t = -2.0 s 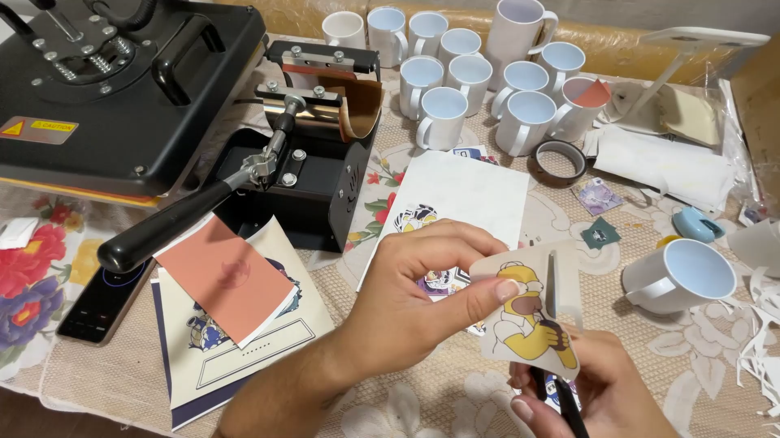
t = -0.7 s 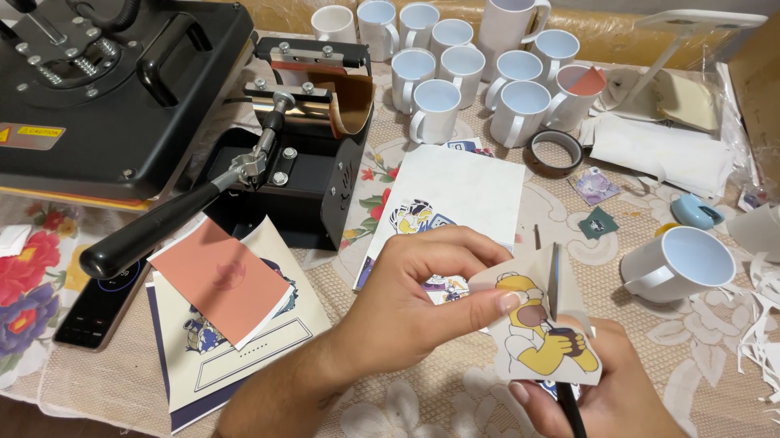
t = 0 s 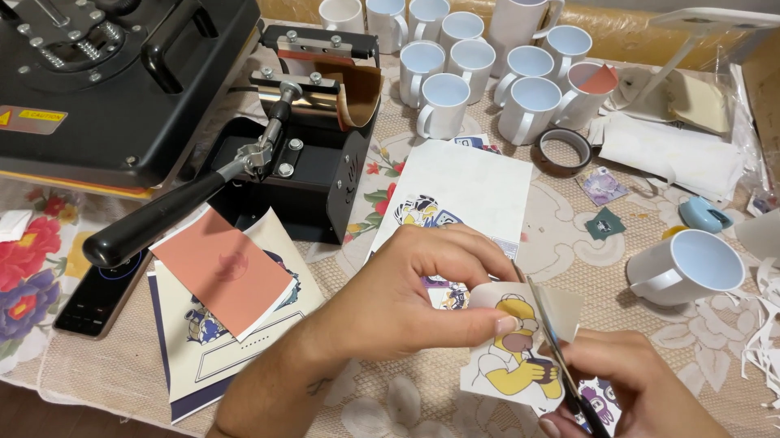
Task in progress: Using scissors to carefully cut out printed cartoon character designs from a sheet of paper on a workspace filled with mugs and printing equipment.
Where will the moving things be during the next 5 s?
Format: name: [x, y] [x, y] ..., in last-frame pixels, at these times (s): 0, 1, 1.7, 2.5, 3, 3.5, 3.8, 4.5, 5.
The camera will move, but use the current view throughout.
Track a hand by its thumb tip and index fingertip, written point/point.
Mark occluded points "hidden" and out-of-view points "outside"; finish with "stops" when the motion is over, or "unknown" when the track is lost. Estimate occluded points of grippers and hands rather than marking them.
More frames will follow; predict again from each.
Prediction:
Homer Simpson paper cutout: [519, 346] [547, 316] [537, 318] [533, 328] [530, 329] [515, 315] [507, 310] [517, 276] [520, 274]
black-handled scissors: [561, 363] [583, 345] [580, 342] [582, 345] [582, 346] [581, 342] [582, 339] [577, 325] [586, 323]
left hand: [508, 321]/[486, 320] [542, 291]/[548, 301] [536, 291]/[540, 291] [539, 299]/[539, 299] [540, 302]/[535, 302] [534, 294]/[529, 286] [527, 286]/[521, 285] [537, 287]/[546, 267] [539, 283]/[547, 249]
right hand: [534, 414]/[543, 398] [538, 382]/[522, 319] [550, 380]/[526, 336] [539, 380]/[530, 356] [545, 379]/[556, 377] [550, 388]/[563, 382] [549, 389]/[566, 391] [523, 370]/[531, 350] [531, 358]/[540, 341]

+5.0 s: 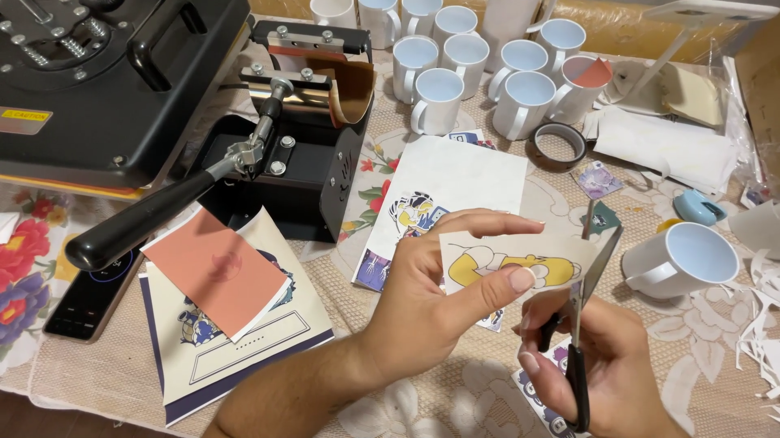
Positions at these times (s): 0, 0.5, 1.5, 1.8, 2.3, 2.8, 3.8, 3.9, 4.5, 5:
Homer Simpson paper cutout: [509, 265] [503, 263] [509, 261] [505, 263] [509, 260] [500, 247] [500, 254] [498, 252] [502, 250] [513, 257]
black-handled scissors: [576, 314] [571, 317] [557, 332] [557, 324] [563, 321] [556, 321] [547, 328] [547, 326] [555, 332] [563, 338]
left hand: [528, 274]/[536, 240] [519, 272]/[523, 264] [517, 288]/[514, 270] [521, 282]/[523, 287] [524, 281]/[525, 278] [521, 279]/[514, 276] [512, 287]/[504, 279] [514, 289]/[508, 276] [512, 279]/[516, 270] [512, 277]/[515, 266]
right hand: [523, 350]/[531, 332] [524, 356]/[539, 352] [504, 371]/[514, 356] [506, 367]/[516, 349] [513, 366]/[521, 340] [509, 370]/[520, 352] [504, 377]/[514, 359] [505, 376]/[515, 359] [512, 373]/[528, 370] [519, 378]/[526, 365]

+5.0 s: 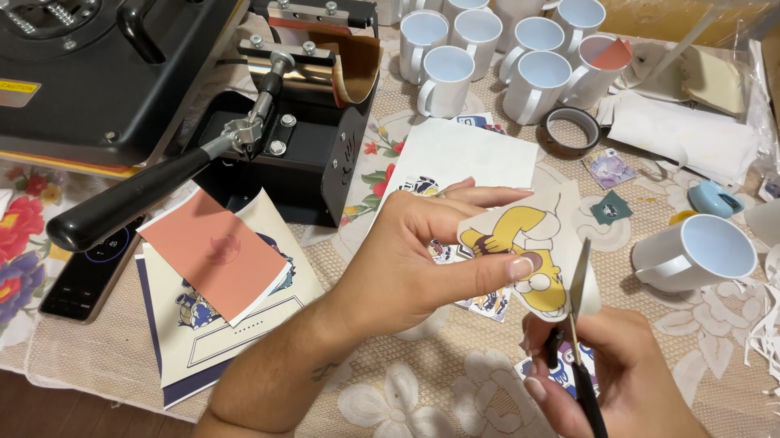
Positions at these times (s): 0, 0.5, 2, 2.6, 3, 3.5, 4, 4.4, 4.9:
Homer Simpson paper cutout: [529, 249] [524, 253] [526, 264] [535, 270] [538, 269] [535, 272] [488, 324] [489, 324] [479, 308]
black-handled scissors: [574, 335] [569, 331] [565, 336] [577, 333] [578, 332] [559, 332] [511, 363] [508, 361] [516, 357]
left hand: [527, 271]/[531, 259] [525, 276]/[526, 266] [525, 266]/[528, 255] [531, 272]/[533, 252] [532, 275]/[533, 261] [541, 284]/[543, 273] [482, 305]/[484, 304] [477, 312]/[482, 309] [466, 295]/[468, 296]
right hand: [525, 375]/[533, 361] [523, 372]/[536, 362] [527, 383]/[538, 378] [532, 374]/[545, 376] [533, 372]/[545, 374] [528, 370]/[539, 364] [495, 395]/[500, 389] [493, 401]/[485, 354] [499, 408]/[506, 333]

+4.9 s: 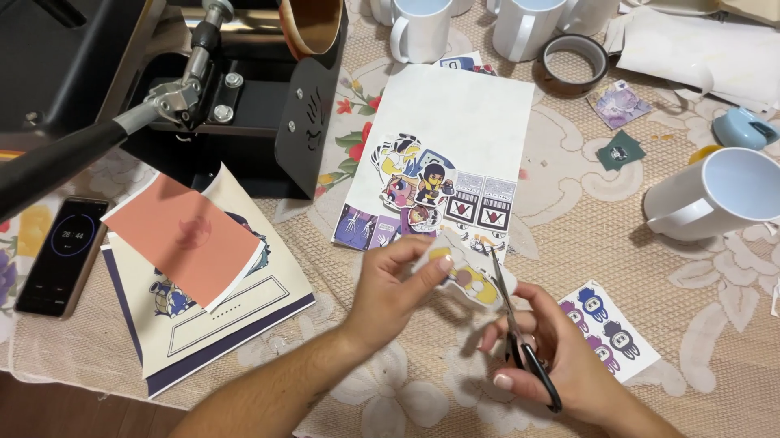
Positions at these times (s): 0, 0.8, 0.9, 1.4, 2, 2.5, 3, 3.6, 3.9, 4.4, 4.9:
Homer Simpson paper cutout: [466, 275] [486, 296] [498, 286] [511, 287] [519, 288] [526, 287] [521, 285] [517, 283] [511, 283] [517, 295] [523, 302]
black-handled scissors: [512, 324] [516, 330] [523, 323] [539, 325] [541, 327] [543, 320] stops
left hand: [450, 261]/[453, 262] [481, 279]/[477, 283] [491, 269]/[490, 272] [510, 268]/[498, 276] [515, 272]/[510, 277] [518, 276]/[515, 282] [517, 268]/[517, 270] [514, 263]/[518, 264] [514, 253]/[518, 258] [522, 271]/[523, 278] [526, 279]/[524, 285]
right hand: [494, 380]/[501, 298] [497, 376]/[502, 369] [505, 364]/[498, 348] [516, 363]/[519, 355] [515, 358]/[511, 345] [518, 353]/[511, 336] [519, 355]/[535, 362] [521, 356]/[531, 363] [519, 356]/[540, 365] [522, 357]/[536, 362] [521, 360]/[535, 355]

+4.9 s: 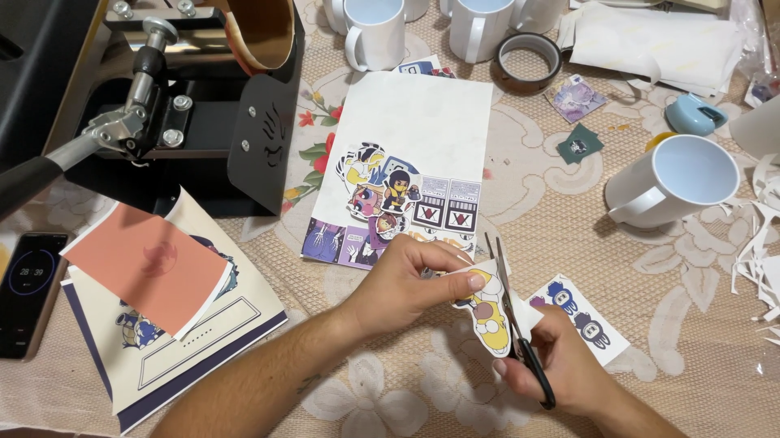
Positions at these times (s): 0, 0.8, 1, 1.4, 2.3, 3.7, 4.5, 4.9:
Homer Simpson paper cutout: [484, 305] [495, 309] [489, 307] [484, 303] [465, 295] [472, 259] [424, 240] [421, 237]
black-handled scissors: [513, 320] [515, 318] [515, 318] [512, 317] [512, 317] hidden [477, 293] [474, 285]
left hand: [485, 283]/[484, 289] [489, 286]/[488, 294] [484, 284]/[487, 289] [483, 281]/[483, 287] [477, 272]/[476, 274] [477, 273]/[484, 256] [433, 239]/[423, 260] [430, 236]/[420, 260]
right hand: [493, 362]/[507, 355] [494, 357]/[488, 345] [498, 360]/[517, 355] [495, 356]/[486, 334] [491, 355]/[488, 344] outside [423, 340]/[425, 285] [423, 335]/[428, 284]

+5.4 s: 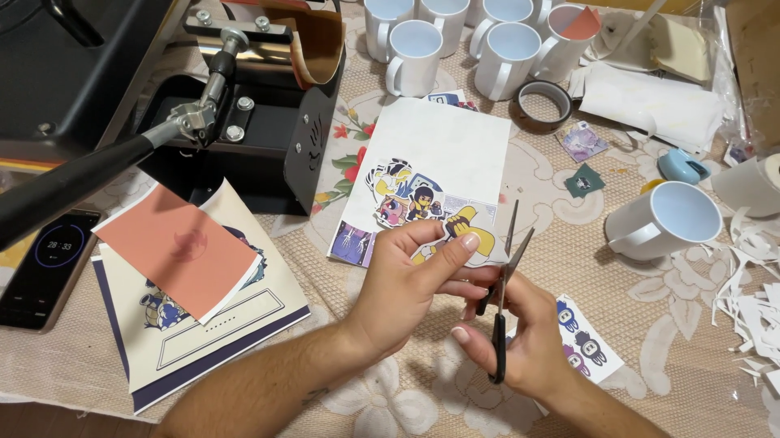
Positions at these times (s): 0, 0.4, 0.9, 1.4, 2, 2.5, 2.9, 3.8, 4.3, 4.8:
Homer Simpson paper cutout: [463, 237] [462, 238] [463, 238] [463, 237] [452, 233] [450, 230] [448, 229] [454, 234] [444, 241] [450, 251]
left hand: [475, 239]/[463, 255] [477, 239]/[445, 261] [477, 239]/[439, 262] [478, 241]/[476, 254] [467, 236]/[457, 252] [464, 233]/[457, 248] [464, 233]/[449, 250] [467, 239]/[441, 256] [468, 243]/[446, 253] [475, 253]/[454, 253]
right hand: [454, 329]/[456, 283] [452, 331]/[455, 282] [455, 330]/[458, 286] [459, 328]/[465, 286] [452, 337]/[463, 316] [454, 332]/[459, 311] [454, 329]/[457, 311] [453, 330]/[462, 315] [450, 331]/[458, 313] [454, 330]/[462, 305]

